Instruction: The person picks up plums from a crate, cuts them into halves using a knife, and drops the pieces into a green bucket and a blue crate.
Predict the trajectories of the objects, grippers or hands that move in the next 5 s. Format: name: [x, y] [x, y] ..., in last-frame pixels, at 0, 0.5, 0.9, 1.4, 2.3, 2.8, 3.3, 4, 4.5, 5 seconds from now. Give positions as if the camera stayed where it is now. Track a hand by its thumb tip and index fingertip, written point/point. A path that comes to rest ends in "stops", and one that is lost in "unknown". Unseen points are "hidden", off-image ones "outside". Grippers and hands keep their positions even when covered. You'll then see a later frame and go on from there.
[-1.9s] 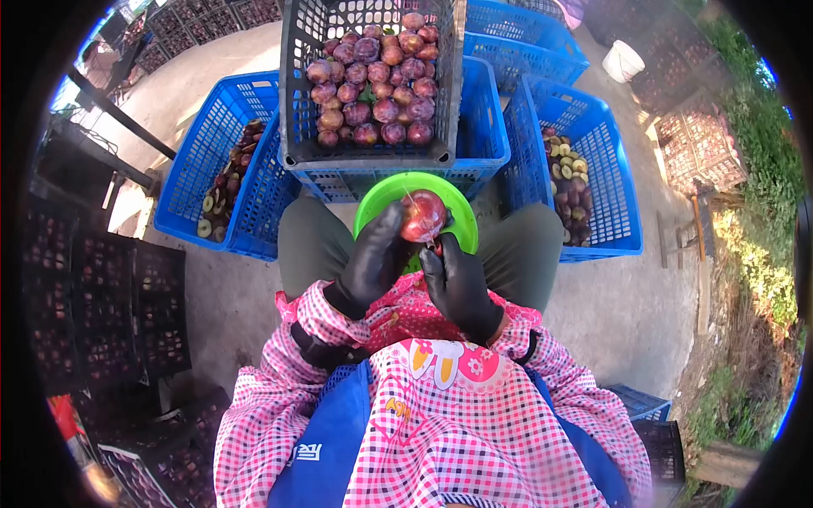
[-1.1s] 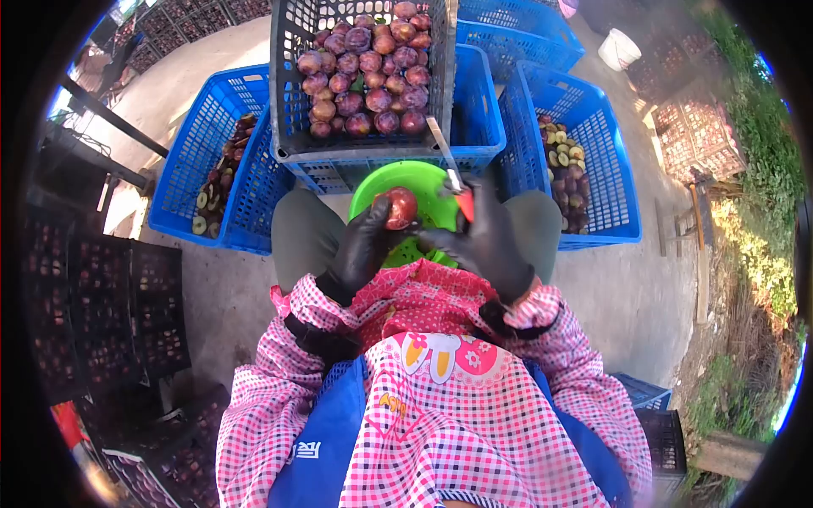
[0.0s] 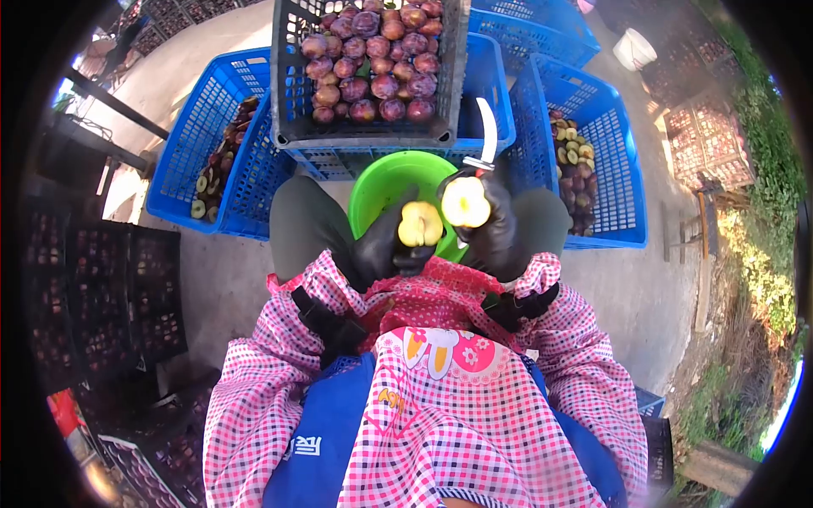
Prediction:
curved knife with red handle: [484, 152] [414, 198] [634, 139] [574, 129] [406, 194] [412, 212] [454, 187] [420, 216] [423, 214] [425, 225]
red plum: [420, 225] [407, 269] [204, 148] hidden hidden hidden hidden hidden hidden hidden
red and yellow plum: hidden hidden hidden hidden [393, 212] [397, 231] [417, 211] [406, 199] [418, 203] [413, 201]
left hand: [411, 188]/[435, 238] [400, 207]/[435, 217] [276, 84]/[260, 73] [392, 95]/[391, 76] [367, 193]/[407, 197] [394, 202]/[414, 215] [411, 207]/[425, 196] [401, 202]/[411, 190] [421, 201]/[420, 179] [395, 210]/[415, 200]
right hand: [485, 183]/[452, 191] [410, 232]/[410, 216] [614, 143]/[615, 143] [561, 150]/[558, 143] [415, 223]/[427, 224] [425, 231]/[418, 246] [449, 215]/[446, 207] [422, 241]/[431, 234] [422, 238]/[429, 232] [420, 241]/[425, 226]

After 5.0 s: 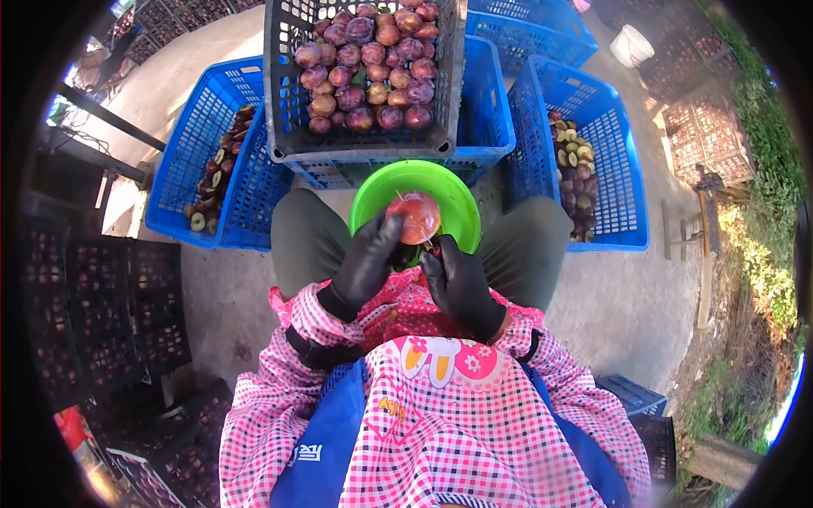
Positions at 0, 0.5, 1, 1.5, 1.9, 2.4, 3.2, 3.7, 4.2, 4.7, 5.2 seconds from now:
curved knife with red handle: [427, 241] [426, 234] [418, 206] [440, 215] [471, 166] [584, 114] [421, 153] [423, 190] [433, 195] [413, 220] [415, 221]
red and yellow plum: [414, 217] [411, 217] [406, 236] [420, 262] [390, 213] hidden hidden hidden hidden hidden hidden
purple-red plum: [389, 117] [389, 117] [389, 117] [389, 117] [389, 117] [390, 131] [395, 171] [403, 204] [407, 224] [400, 208] [408, 205]
left hand: [396, 228]/[416, 215] [416, 232]/[404, 198] [375, 229]/[400, 228] [428, 256]/[438, 243] [367, 208]/[399, 206] [385, 109]/[375, 97] [369, 153]/[403, 152] [396, 196]/[404, 183] [406, 186]/[429, 210] [392, 211]/[396, 195] [394, 213]/[411, 196]
right hand: [422, 258]/[427, 242] [420, 258]/[426, 260] [390, 257]/[423, 225] [422, 247]/[422, 230] [472, 194]/[450, 184] [567, 132]/[570, 135] [425, 182]/[431, 178] [424, 217]/[438, 217] [417, 223]/[421, 199] [426, 244]/[428, 242] [417, 242]/[420, 238]

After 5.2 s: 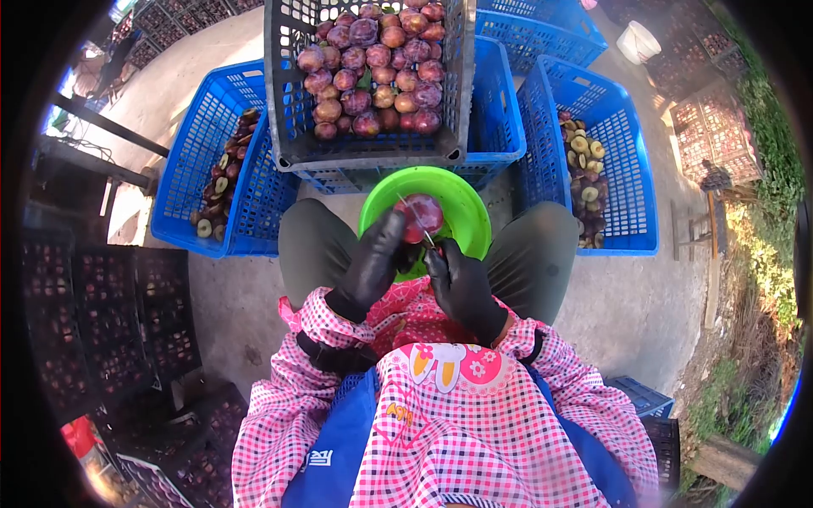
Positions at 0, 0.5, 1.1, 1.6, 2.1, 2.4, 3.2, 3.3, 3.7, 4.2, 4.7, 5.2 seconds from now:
curved knife with red handle: [426, 234] [438, 236] [432, 240] [451, 196] [453, 219] [471, 201] [640, 147] [659, 148] [589, 138] [471, 145] [425, 223] [427, 227]
purple-red plum: [418, 217] [426, 215] [414, 213] [432, 227] [442, 248] [439, 247] [233, 169] [207, 178] hidden hidden hidden hidden
mottled red-yellow plum: hidden hidden hidden hidden hidden hidden hidden hidden hidden [401, 148] [406, 241] [412, 247]
left hand: [405, 228]/[421, 209] [416, 213]/[423, 197] [417, 230]/[407, 196] [405, 212]/[438, 211] [437, 223]/[454, 231] [416, 239]/[429, 239] [243, 162]/[240, 156] [270, 140]/[256, 126] [391, 118]/[393, 102] [365, 142]/[411, 144] [370, 222]/[410, 206] [402, 224]/[420, 201]
right hand: [428, 256]/[431, 251] [432, 253]/[437, 247] [429, 254]/[429, 252] [424, 253]/[452, 205] [426, 258]/[450, 233] [438, 254]/[434, 238] [622, 156]/[616, 153] [638, 150]/[633, 154] [575, 151]/[576, 151] [468, 179]/[463, 168] [435, 256]/[443, 249] [433, 258]/[445, 254]

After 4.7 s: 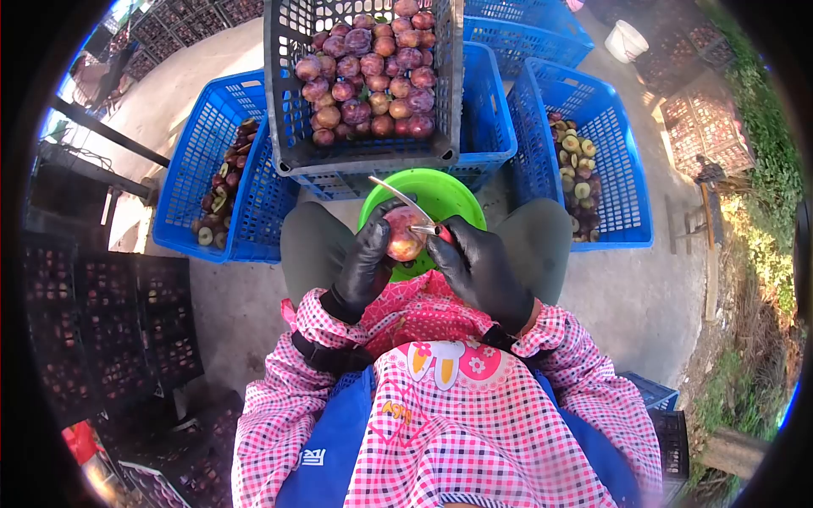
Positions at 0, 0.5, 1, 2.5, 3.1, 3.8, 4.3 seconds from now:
curved knife with red handle: [420, 215] [423, 220] [468, 194] [429, 242] [441, 240] [437, 227] [449, 199]
mottled red-yellow plum: [404, 234] [409, 237] [432, 226] [420, 225] [422, 215] [416, 216] [433, 230]
left hand: [369, 216]/[407, 202] [400, 215]/[415, 195] [422, 217]/[448, 223] [398, 213]/[425, 216] [427, 224]/[418, 191] [426, 229]/[410, 195] [401, 214]/[424, 214]
right hand: [432, 246]/[439, 240] [430, 249]/[441, 245] [449, 219]/[444, 214] [427, 259]/[437, 256] [433, 258]/[438, 246] [430, 256]/[434, 258] [410, 254]/[441, 212]

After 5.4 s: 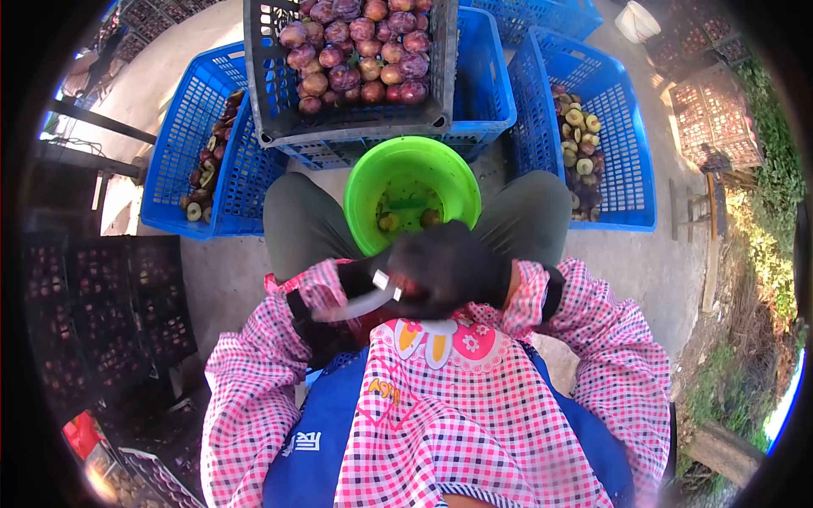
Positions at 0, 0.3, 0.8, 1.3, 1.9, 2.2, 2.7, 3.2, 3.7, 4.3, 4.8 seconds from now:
curved knife with red handle: [375, 295] [477, 119] [415, 178] [642, 111] [602, 114] [445, 97] [394, 192] [391, 208] [398, 212] [400, 207] [407, 213]
mottled red-yellow plum: [404, 282] [413, 231] [401, 238] hidden hidden hidden hidden hidden hidden hidden hidden
large purple plum: [346, 6] [346, 6] [346, 6] [346, 6] [355, 0] [370, 113] [374, 207] [382, 219] [380, 195] [384, 195] [394, 191]
left hand: [412, 241]/[427, 243] [410, 196]/[440, 234] [424, 259]/[406, 196] [235, 74]/[221, 68] [359, 4]/[346, 1] [339, 102]/[376, 91] [343, 193]/[387, 187] [367, 214]/[386, 194] [377, 204]/[373, 181] [387, 204]/[375, 179] [372, 186]/[392, 175]
right hand: [397, 301]/[396, 272] [474, 147]/[448, 154] [412, 200]/[417, 184] [614, 113]/[622, 111] [598, 135]/[586, 128] [457, 132]/[451, 125] [406, 227]/[420, 217] [404, 239]/[421, 228] [408, 240]/[419, 228] [401, 230]/[416, 229] [402, 235]/[417, 228]

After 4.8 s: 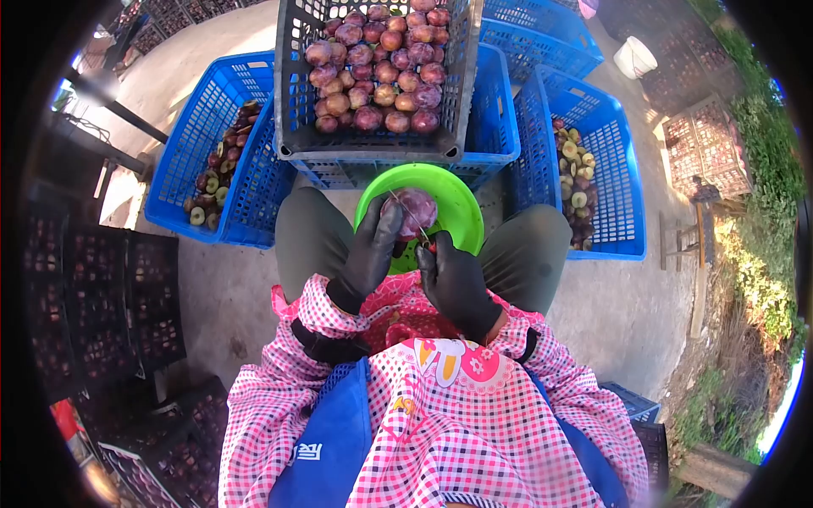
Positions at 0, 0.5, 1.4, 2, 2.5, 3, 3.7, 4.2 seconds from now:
curved knife with red handle: [422, 234] [433, 244] [439, 241] [439, 241] [480, 200] [449, 194] [477, 161] [437, 198]
large purple plum: [412, 212] [417, 214] [423, 210] [423, 211] [395, 206] [432, 226] [435, 240] [413, 265]
left hand: [393, 206]/[409, 198] [418, 214]/[414, 188] [404, 205]/[429, 193] [429, 222]/[414, 187] [397, 207]/[406, 199] [397, 203]/[431, 207] [420, 212]/[449, 238] [423, 246]/[434, 224]
right hand: [416, 254]/[429, 249] [420, 258]/[431, 249] [427, 258]/[439, 250] [428, 257]/[439, 252] [448, 236]/[461, 226] [405, 251]/[441, 206] [446, 222]/[440, 209] [426, 226]/[429, 205]

